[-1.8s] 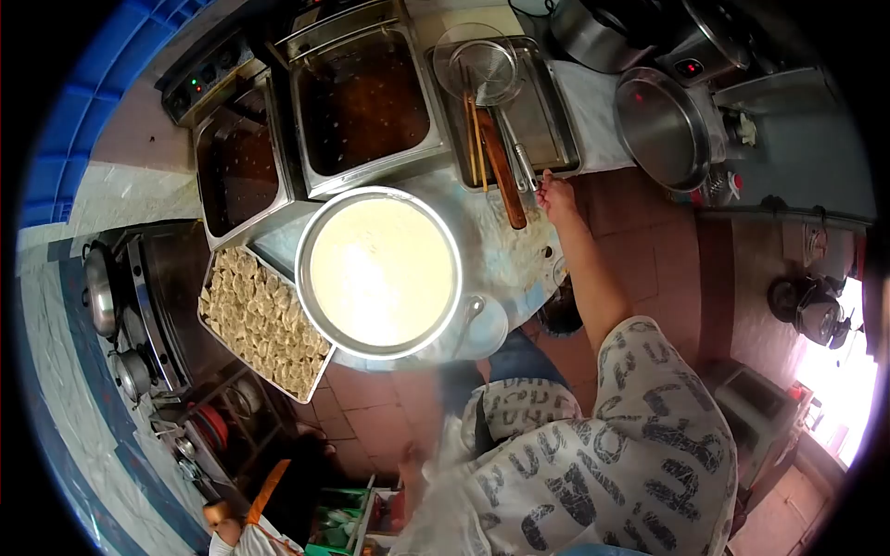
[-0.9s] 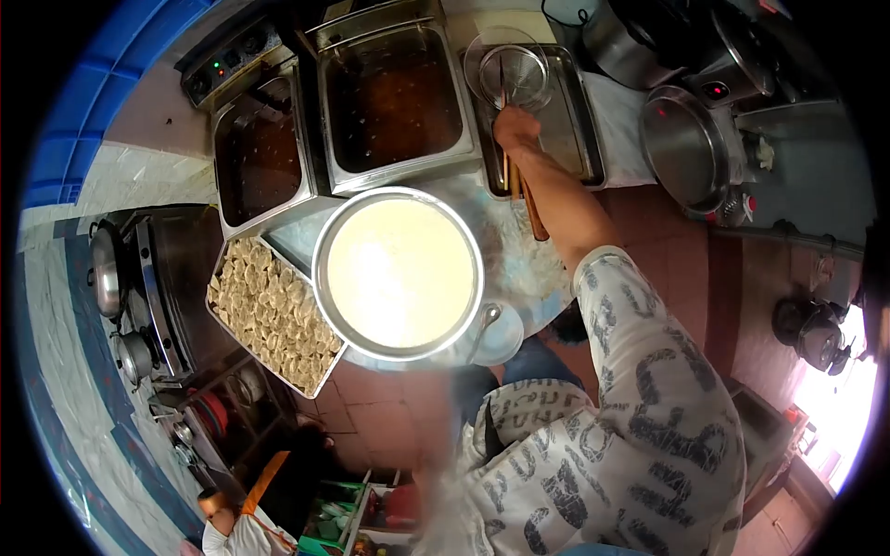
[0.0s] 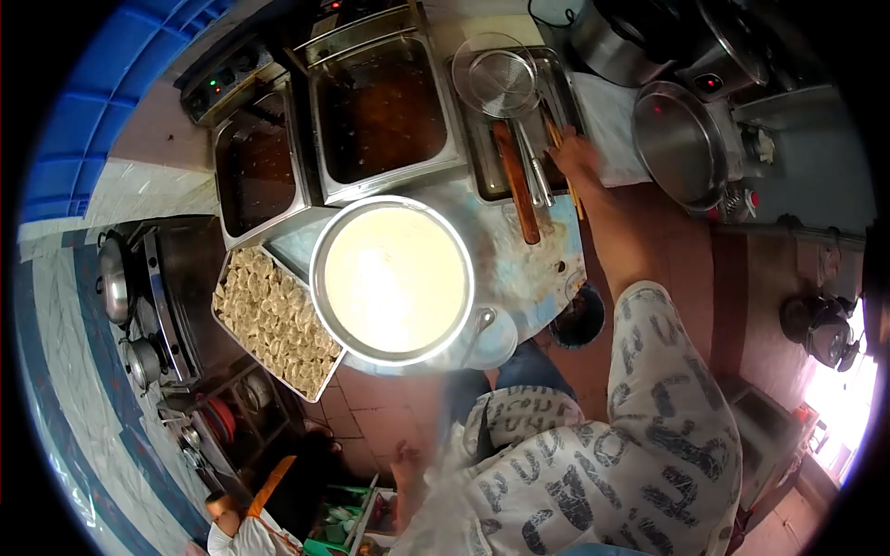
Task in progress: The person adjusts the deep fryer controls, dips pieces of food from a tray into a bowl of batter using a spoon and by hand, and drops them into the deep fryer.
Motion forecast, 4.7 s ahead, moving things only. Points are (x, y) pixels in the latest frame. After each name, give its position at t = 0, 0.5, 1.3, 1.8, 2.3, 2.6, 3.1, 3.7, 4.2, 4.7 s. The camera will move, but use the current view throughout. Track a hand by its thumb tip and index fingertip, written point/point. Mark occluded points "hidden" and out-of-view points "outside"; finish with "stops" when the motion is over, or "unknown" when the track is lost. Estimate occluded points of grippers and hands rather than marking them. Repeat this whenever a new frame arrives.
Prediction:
left hand: (407, 447)/(405, 440) (304, 399)/(297, 391) (200, 107)/(183, 100) (200, 105)/(184, 106) (197, 109)/(179, 105) (201, 105)/(187, 101) (197, 108)/(186, 101) (197, 103)/(188, 98) (200, 105)/(185, 103) (200, 105)/(184, 104)
right hand: (550, 147)/(569, 136) (568, 158)/(582, 149) (533, 427)/(545, 425) (519, 423)/(530, 422) (493, 407)/(514, 399) (482, 401)/(501, 395) (476, 406)/(490, 404) (472, 406)/(479, 407) (474, 403)/(481, 404) (474, 395)/(476, 397)

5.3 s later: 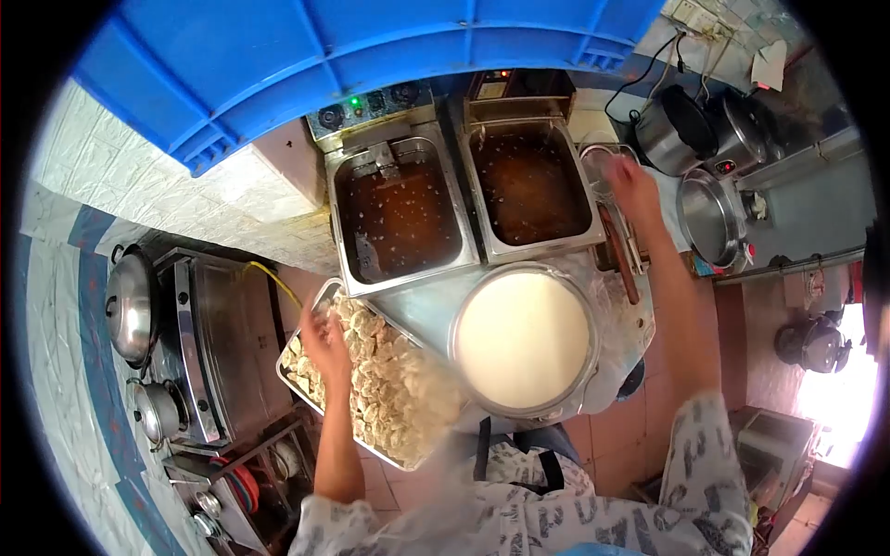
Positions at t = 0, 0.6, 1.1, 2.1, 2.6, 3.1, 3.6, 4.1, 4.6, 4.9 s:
metal spoon: hidden (588, 380) (588, 380) (588, 380) (588, 380) (589, 379) (598, 383) (622, 366) (531, 335) (578, 351)
left hand: (335, 314)/(310, 297) (451, 535)/(442, 538) (469, 528)/(460, 529) (452, 505)/(449, 500) (425, 475)/(425, 478) (510, 451)/(518, 440) (543, 429)/(544, 408) (513, 449)/(508, 434) (473, 457)/(464, 446) (443, 451)/(438, 441)
right hand: (609, 168)/(613, 162) (535, 88)/(528, 69) (537, 86)/(521, 70) (608, 248)/(609, 233) (601, 397)/(612, 393) (586, 399)/(593, 395) (614, 398)/(619, 396) (636, 390)/(639, 391) (548, 361)/(547, 363) (590, 372)/(590, 372)

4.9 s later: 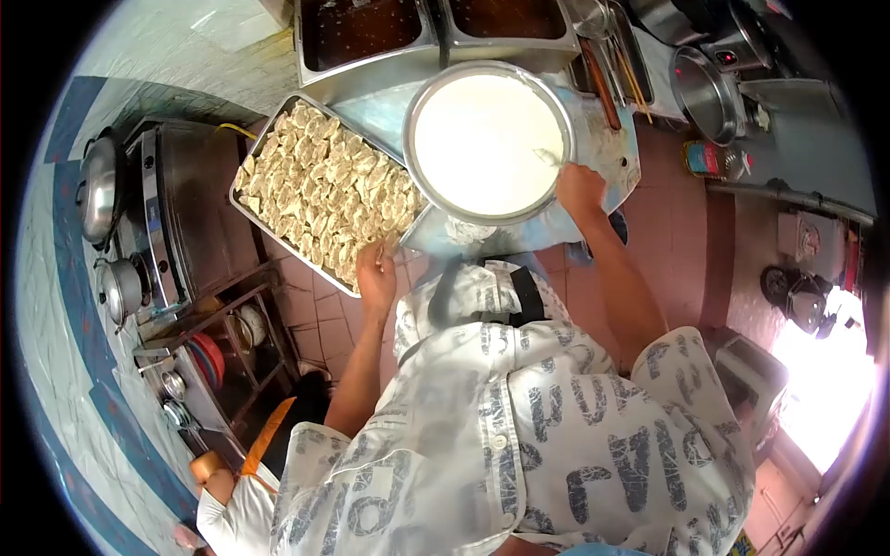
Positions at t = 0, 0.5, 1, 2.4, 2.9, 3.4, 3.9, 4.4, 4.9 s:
metal spoon: (551, 160) (540, 165) (551, 159) (541, 179) (534, 175) (516, 212) stops
pale piece of food: hidden hidden hidden (390, 191) (372, 195) (427, 199) (439, 201) (434, 200) (444, 197)
left hand: (388, 255)/(383, 241) (386, 226)/(382, 216) (364, 237)/(358, 228) (410, 211)/(404, 196) (382, 200)/(375, 186) (417, 194)/(420, 191) (431, 193)/(436, 191) (426, 204)/(429, 193) (436, 192)/(441, 190)
right hand: (563, 176)/(563, 178) (551, 185)/(552, 193) (560, 180)/(566, 187) (557, 203)/(561, 210) (544, 202)/(545, 199) (566, 207)/(567, 208) (584, 187)/(566, 192) (575, 191)/(577, 192) (547, 173)/(539, 190)

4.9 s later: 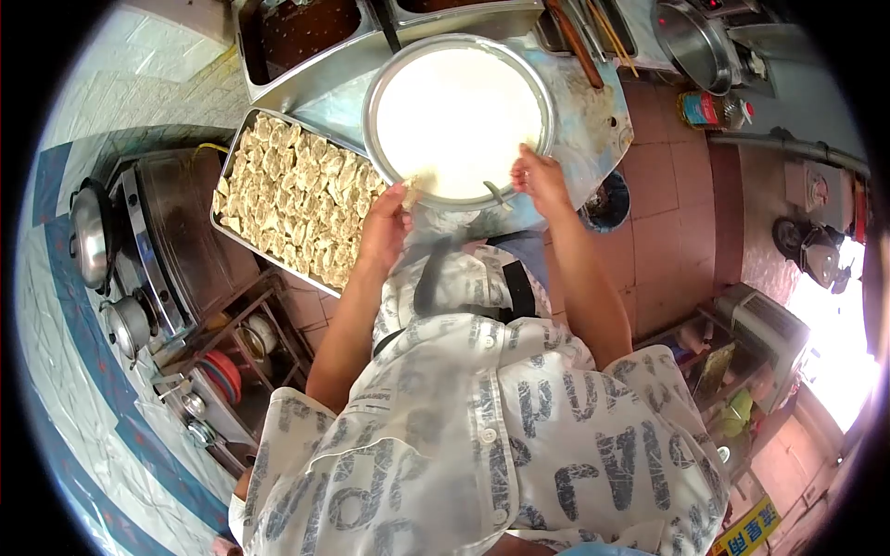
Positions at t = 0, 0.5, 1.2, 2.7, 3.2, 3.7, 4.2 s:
metal spoon: (495, 193) (494, 188) (503, 169) (436, 167) (523, 144) (539, 119) (534, 100)
pale piece of food: (410, 192) (420, 157) (403, 164) (386, 188) (401, 184) (409, 181) (414, 182)
left hand: (399, 188)/(406, 185) (410, 158)/(412, 152) (407, 172)/(401, 163) (381, 191)/(378, 189) (395, 188)/(394, 186) (404, 184)/(401, 183) (406, 186)/(405, 180)
right hand: (522, 147)/(516, 167) (498, 212)/(501, 187) (506, 182)/(514, 187) (453, 180)/(457, 182) (534, 165)/(536, 172) (556, 140)/(558, 141) (552, 122)/(554, 123)

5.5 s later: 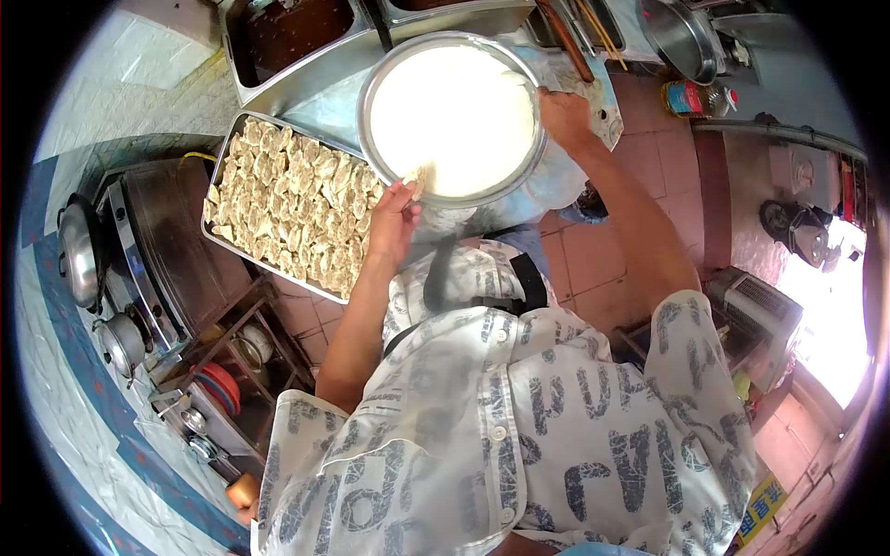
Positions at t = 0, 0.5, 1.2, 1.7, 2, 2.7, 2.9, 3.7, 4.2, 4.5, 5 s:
metal spoon: (526, 83) (496, 151) (500, 169) (522, 141) (436, 156) (479, 168) (517, 136) (509, 159) (507, 159) (478, 165) (503, 161)
pale piece of food: (414, 181) (412, 182) (404, 183) (398, 177) (395, 174) (399, 179) (424, 167) (463, 166) (456, 157) (445, 163) (449, 156)
left hand: (410, 186)/(409, 180) (405, 188)/(405, 185) (399, 189)/(398, 187) (394, 186)/(392, 181) (392, 181)/(390, 175) (401, 188)/(396, 181) (426, 176)/(418, 167) (465, 179)/(451, 153) (454, 163)/(450, 152) (440, 152)/(446, 156) (443, 154)/(445, 151)
right hand: (542, 103)/(546, 103) (514, 167)/(518, 171) (513, 186)/(519, 192) (529, 167)/(533, 175) (455, 170)/(453, 163) (505, 181)/(505, 181) (531, 166)/(532, 170) (526, 182)/(528, 188) (524, 176)/(526, 183) (514, 176)/(508, 180) (515, 180)/(519, 189)

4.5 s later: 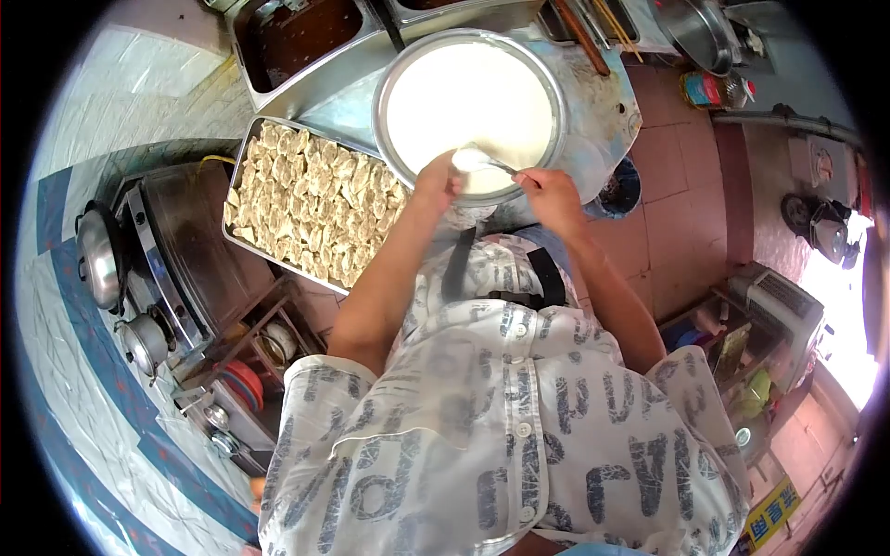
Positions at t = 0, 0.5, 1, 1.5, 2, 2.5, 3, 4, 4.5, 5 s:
metal spoon: (494, 164) (519, 159) (525, 150) (501, 158) (518, 153) (519, 155) (519, 160) (513, 149) (504, 156) (520, 158)
right hand: (530, 175)/(524, 178) (532, 178)/(536, 187) (531, 172)/(536, 180) (532, 172)/(532, 173) (535, 171)/(537, 175) (535, 173)/(539, 181) (537, 175)/(541, 183) (533, 170)/(532, 168) (535, 174)/(534, 171) (537, 179)/(540, 179)

